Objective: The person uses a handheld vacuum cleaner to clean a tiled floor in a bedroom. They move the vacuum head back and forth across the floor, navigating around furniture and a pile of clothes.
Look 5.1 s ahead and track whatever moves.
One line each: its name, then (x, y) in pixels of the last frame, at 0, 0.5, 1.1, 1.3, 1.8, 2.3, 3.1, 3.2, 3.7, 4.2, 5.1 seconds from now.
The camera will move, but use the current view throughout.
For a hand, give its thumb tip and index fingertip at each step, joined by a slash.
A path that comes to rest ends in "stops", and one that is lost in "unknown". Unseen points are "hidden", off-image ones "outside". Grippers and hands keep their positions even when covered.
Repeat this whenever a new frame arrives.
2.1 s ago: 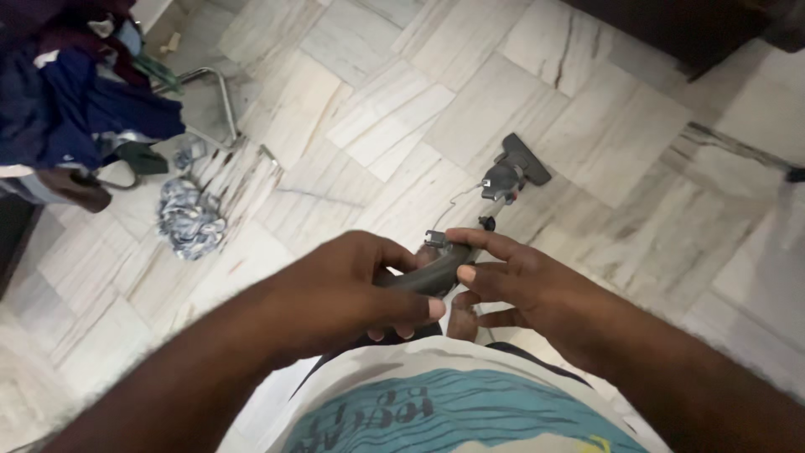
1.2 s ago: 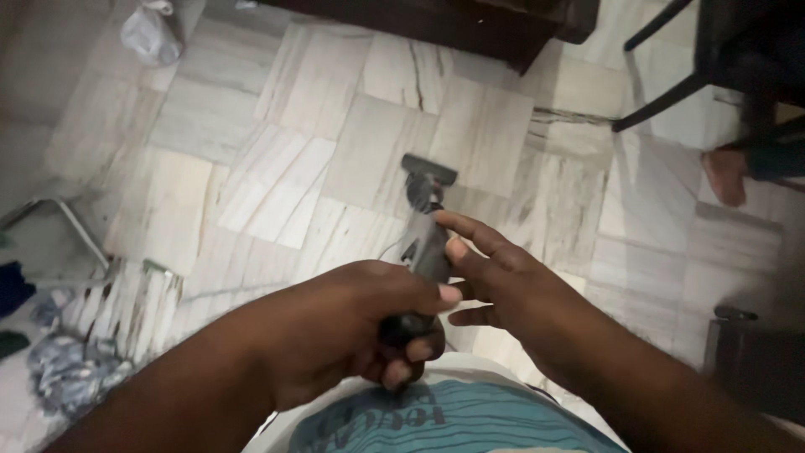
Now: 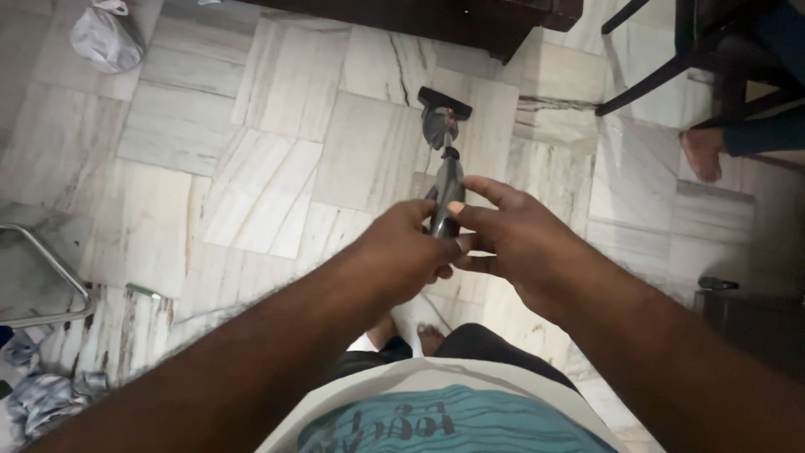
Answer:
grey corded stick vacuum cleaner: (450, 156) (458, 169) (513, 121) (542, 94) (634, 85) (686, 103) (664, 82) (687, 82) (750, 72) (668, 58) outside
left hand: (470, 243)/(461, 232) (536, 278)/(508, 231) (551, 203)/(531, 153) (570, 166)/(550, 131) (717, 140)/(655, 106) (762, 96)/(719, 102) outside/(720, 144) outside/(713, 129) outside/(779, 127) (752, 102)/(687, 117) (662, 10)/outside
right hand: (452, 205)/(443, 193) (488, 192)/(447, 238) (541, 164)/(516, 146) (565, 123)/(533, 117) (668, 96)/(605, 103) (727, 55)/(644, 114) (716, 111)/(681, 103) (740, 106)/(696, 100) (780, 91)/(713, 105) (680, 103)/(643, 103) outside/(719, 52)

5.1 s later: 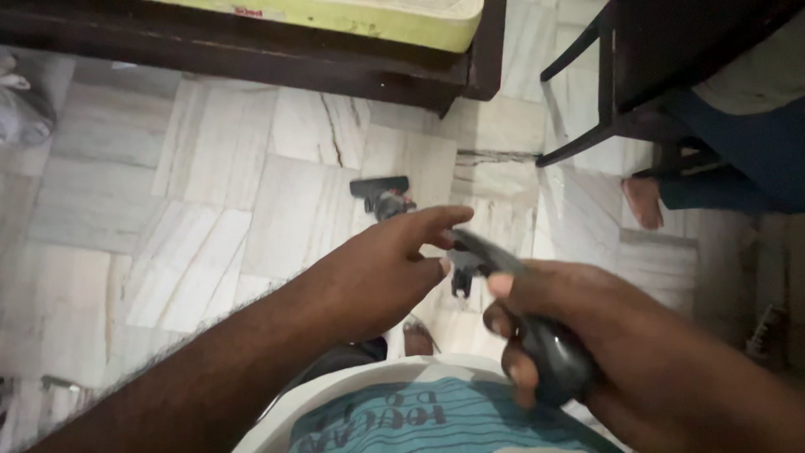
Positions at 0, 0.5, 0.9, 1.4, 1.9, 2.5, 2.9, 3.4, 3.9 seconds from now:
grey corded stick vacuum cleaner: (460, 242) (389, 189) (389, 177) (404, 182) (480, 126) (461, 119) (452, 94) (463, 61) (422, 67)
left hand: (441, 267)/(466, 208) (383, 262)/(416, 195) (393, 279)/(429, 199) (392, 252)/(445, 196) (451, 178)/(478, 115) (530, 149)/(506, 112) (529, 122)/(486, 106) (537, 47)/(512, 61) (459, 69)/(437, 79)
right hand: (503, 281)/(497, 325) (437, 248)/(437, 259) (445, 260)/(465, 254) (543, 265)/(517, 215) (621, 142)/(576, 134) (606, 135)/(563, 121) (552, 111)/(537, 116) (545, 54)/(520, 74) (519, 76)/(473, 95)

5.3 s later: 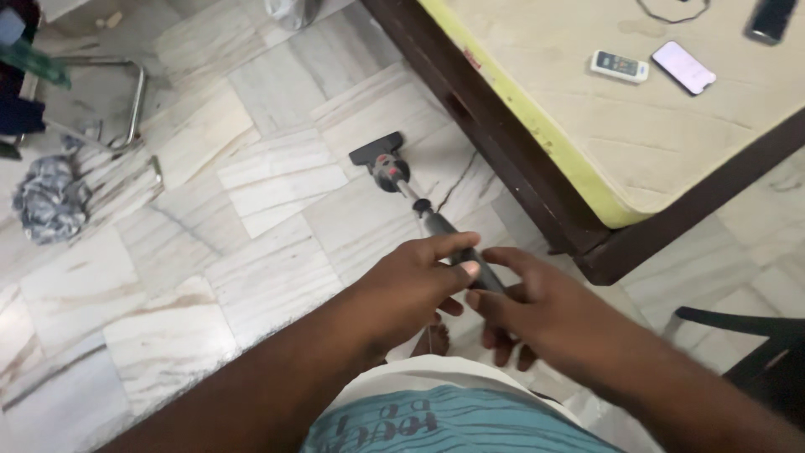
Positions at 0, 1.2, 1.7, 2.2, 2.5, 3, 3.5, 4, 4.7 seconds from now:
grey corded stick vacuum cleaner: (423, 208) (350, 173) (297, 180) (252, 158) (217, 145) (196, 157) (224, 129) (292, 67) (350, 18)
left hand: (477, 271)/(478, 242) (403, 243)/(402, 210) (289, 207)/(347, 215) (273, 202)/(326, 195) (217, 192)/(278, 195) (184, 184)/(243, 240) (233, 166)/(280, 171) (329, 120)/(338, 121) (403, 74)/(414, 54)
right hand: (471, 299)/(473, 264) (391, 220)/(389, 224) (333, 291)/(369, 240) (227, 256)/(285, 216) (217, 221)/(262, 211) (192, 236)/(261, 227) (214, 200)/(268, 194) (327, 127)/(338, 136) (407, 4)/(411, 37)

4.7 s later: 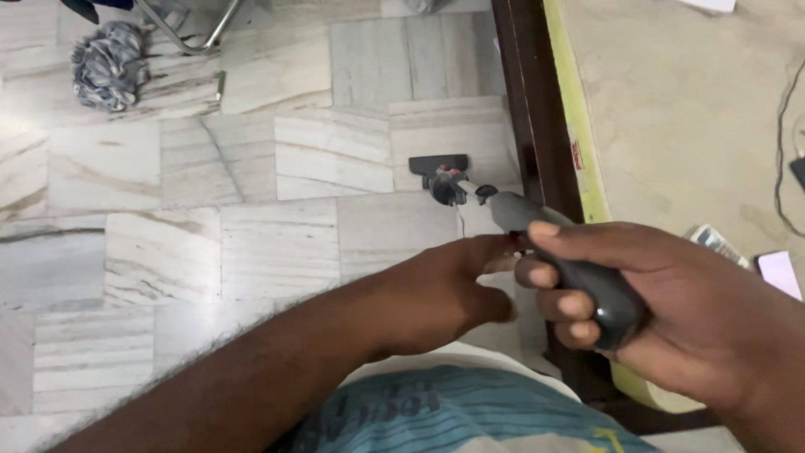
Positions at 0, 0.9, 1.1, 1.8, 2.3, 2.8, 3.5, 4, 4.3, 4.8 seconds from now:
grey corded stick vacuum cleaner: (487, 195) (498, 165) (521, 180) (502, 176) (468, 142) (535, 211) (518, 203) (446, 121) (386, 111) (413, 141)
left hand: (514, 313)/(532, 256) (542, 287)/(507, 234) (557, 292)/(522, 235) (571, 283)/(556, 237) (518, 239)/(505, 232) (533, 238)/(531, 233) (545, 252)/(540, 237) (470, 216)/(470, 210) (416, 178)/(416, 154) (428, 194)/(439, 139)
right hand: (557, 231)/(541, 254) (540, 205)/(535, 223) (589, 214)/(575, 235) (541, 233)/(529, 245) (475, 201)/(485, 210) (618, 320)/(620, 283) (596, 314)/(570, 253) (524, 184)/(505, 138) (437, 190)/(432, 164) (470, 210)/(469, 165)

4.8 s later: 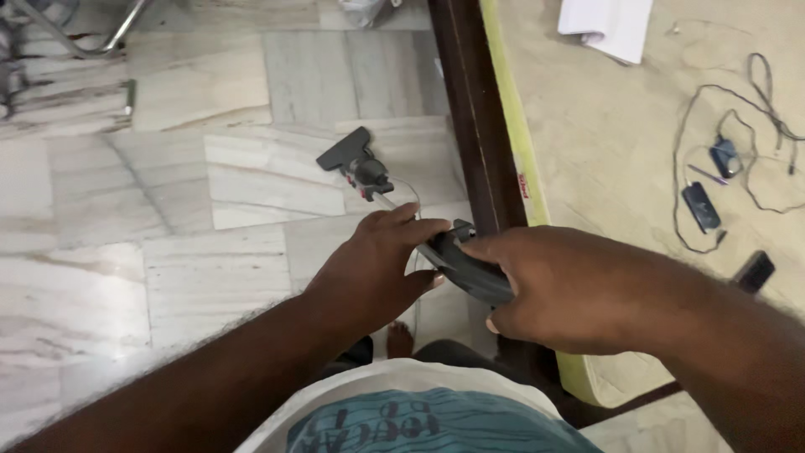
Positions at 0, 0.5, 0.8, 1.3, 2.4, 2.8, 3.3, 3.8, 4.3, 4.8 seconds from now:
grey corded stick vacuum cleaner: (430, 244) (343, 199) (320, 190) (343, 241) (301, 231) (314, 216) (247, 164) (202, 124) (263, 77) (217, 114)
left hand: (437, 284)/(443, 226) (386, 278)/(384, 215) (367, 282)/(361, 204) (387, 297)/(394, 245) (352, 291)/(344, 223) (362, 284)/(356, 212) (332, 227)/(297, 176) (306, 150)/(264, 116) (332, 113)/(303, 90) (319, 116)/(286, 111)
right hand: (505, 329)/(482, 262) (437, 285)/(414, 257) (420, 255)/(385, 224) (500, 300)/(431, 267) (453, 263)/(413, 256) (466, 227)/(420, 230) (389, 159)/(338, 168) (330, 114)/(311, 118) (392, 47)/(351, 53) (330, 136)/(314, 115)

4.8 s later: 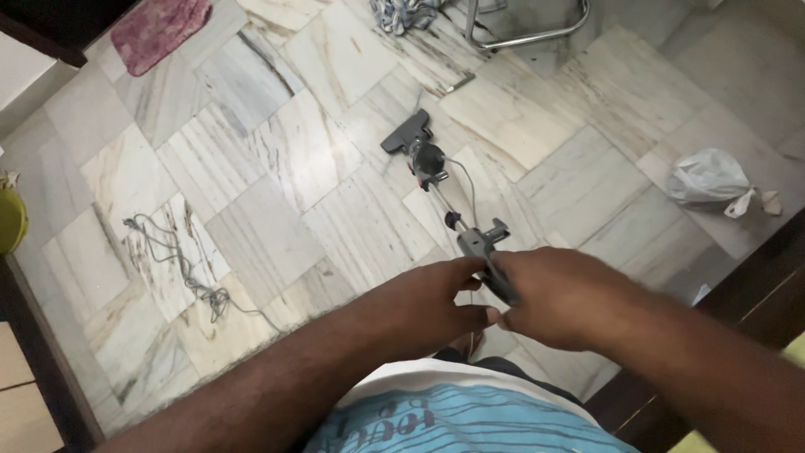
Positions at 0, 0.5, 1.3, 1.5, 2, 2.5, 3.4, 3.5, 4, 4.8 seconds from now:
grey corded stick vacuum cleaner: (453, 220) (447, 205) (346, 123) (317, 100) (299, 70) (274, 60) (240, 49) (239, 50) (220, 12) outside
left hand: (500, 316)/(494, 266) (480, 288)/(488, 241) (384, 171)/(399, 157) (335, 114)/(369, 140) (308, 59)/(361, 84) (295, 80)/(342, 79) (247, 80)/(304, 72) (247, 79)/(305, 72) (244, 53)/(275, 28) outside
right hand: (496, 322)/(509, 288) (515, 326)/(522, 295) (412, 197)/(416, 187) (355, 179)/(373, 163) (365, 126)/(392, 127) (315, 106)/(343, 95) (282, 95)/(309, 88) (272, 89)/(305, 83) (255, 55)/(285, 47) outside

